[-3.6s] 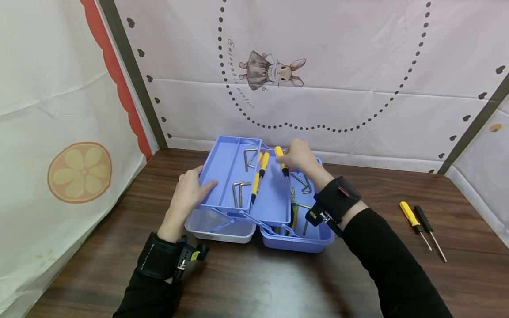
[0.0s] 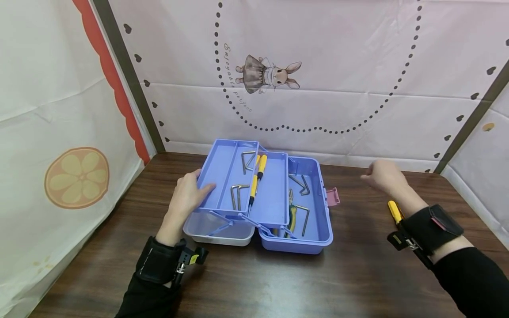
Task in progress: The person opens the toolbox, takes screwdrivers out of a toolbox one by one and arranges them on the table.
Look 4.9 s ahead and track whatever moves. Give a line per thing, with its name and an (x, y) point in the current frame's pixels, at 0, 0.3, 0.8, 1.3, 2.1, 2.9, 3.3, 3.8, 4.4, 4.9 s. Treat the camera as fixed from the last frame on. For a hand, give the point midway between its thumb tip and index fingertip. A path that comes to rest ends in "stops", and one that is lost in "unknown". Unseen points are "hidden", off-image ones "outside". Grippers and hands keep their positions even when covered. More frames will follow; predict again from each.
yellow-handled screwdriver: (261, 171) (261, 171) (261, 171) (261, 171) (261, 171) (271, 175) (272, 174) (292, 155) (348, 172) (372, 196)
right hand: (353, 181) (322, 173) (280, 162) (259, 162) (252, 163) (260, 171) (261, 169) (281, 154) (336, 165) (360, 192)

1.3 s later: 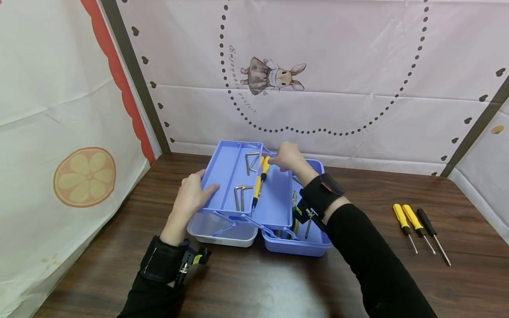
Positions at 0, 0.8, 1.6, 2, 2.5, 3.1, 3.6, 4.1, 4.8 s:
yellow-handled screwdriver: (265, 172) (265, 172) (275, 176) (276, 175) (296, 157) (353, 174) (376, 198) (389, 216) (390, 222)
right hand: (263, 163) (256, 164) (264, 172) (265, 170) (285, 155) (340, 167) (365, 194) (377, 212) (379, 217)

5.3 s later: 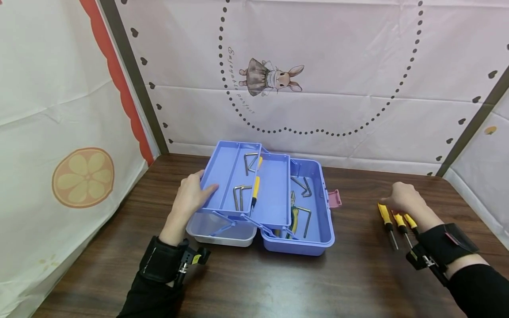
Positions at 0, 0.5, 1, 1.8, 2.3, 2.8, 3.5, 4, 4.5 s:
yellow-handled screwdriver: (255, 194) (255, 194) (255, 194) (255, 194) (255, 194) (265, 193) (275, 183) (322, 164) (359, 189)
right hand: (372, 205) (330, 184) (280, 182) (249, 188) (246, 189) (255, 190) (263, 180) (308, 164) (348, 188)

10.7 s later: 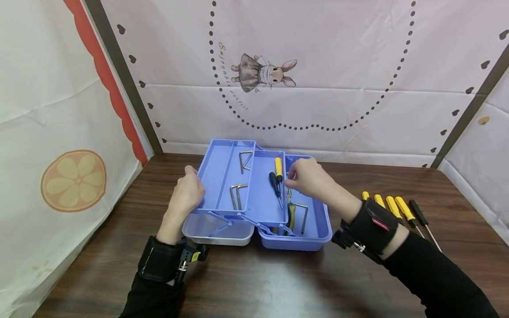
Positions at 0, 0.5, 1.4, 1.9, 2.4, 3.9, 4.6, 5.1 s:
dark-handled screwdriver: (275, 187) (276, 190) (276, 191) (282, 172) (329, 170) (359, 213) (354, 203) (354, 203)
right hand: (277, 184) (261, 176) (260, 178) (270, 166) (315, 164) (343, 197) (335, 177) (287, 165)

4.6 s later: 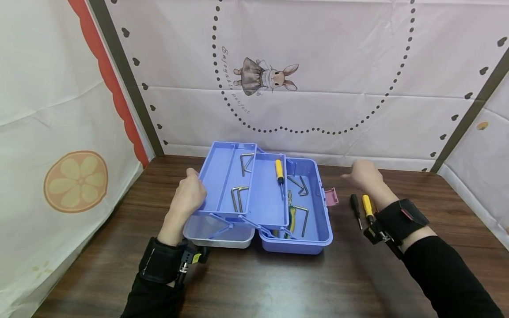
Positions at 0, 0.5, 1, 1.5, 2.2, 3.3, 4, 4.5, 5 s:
yellow-handled screwdriver: (280, 178) (280, 178) (280, 178) (280, 180) (277, 178) (321, 158) (346, 193) (345, 207) (345, 207)
right hand: (336, 180) (288, 168) (266, 168) (265, 168) (264, 170) (306, 154) (334, 187) (333, 200) (333, 201)

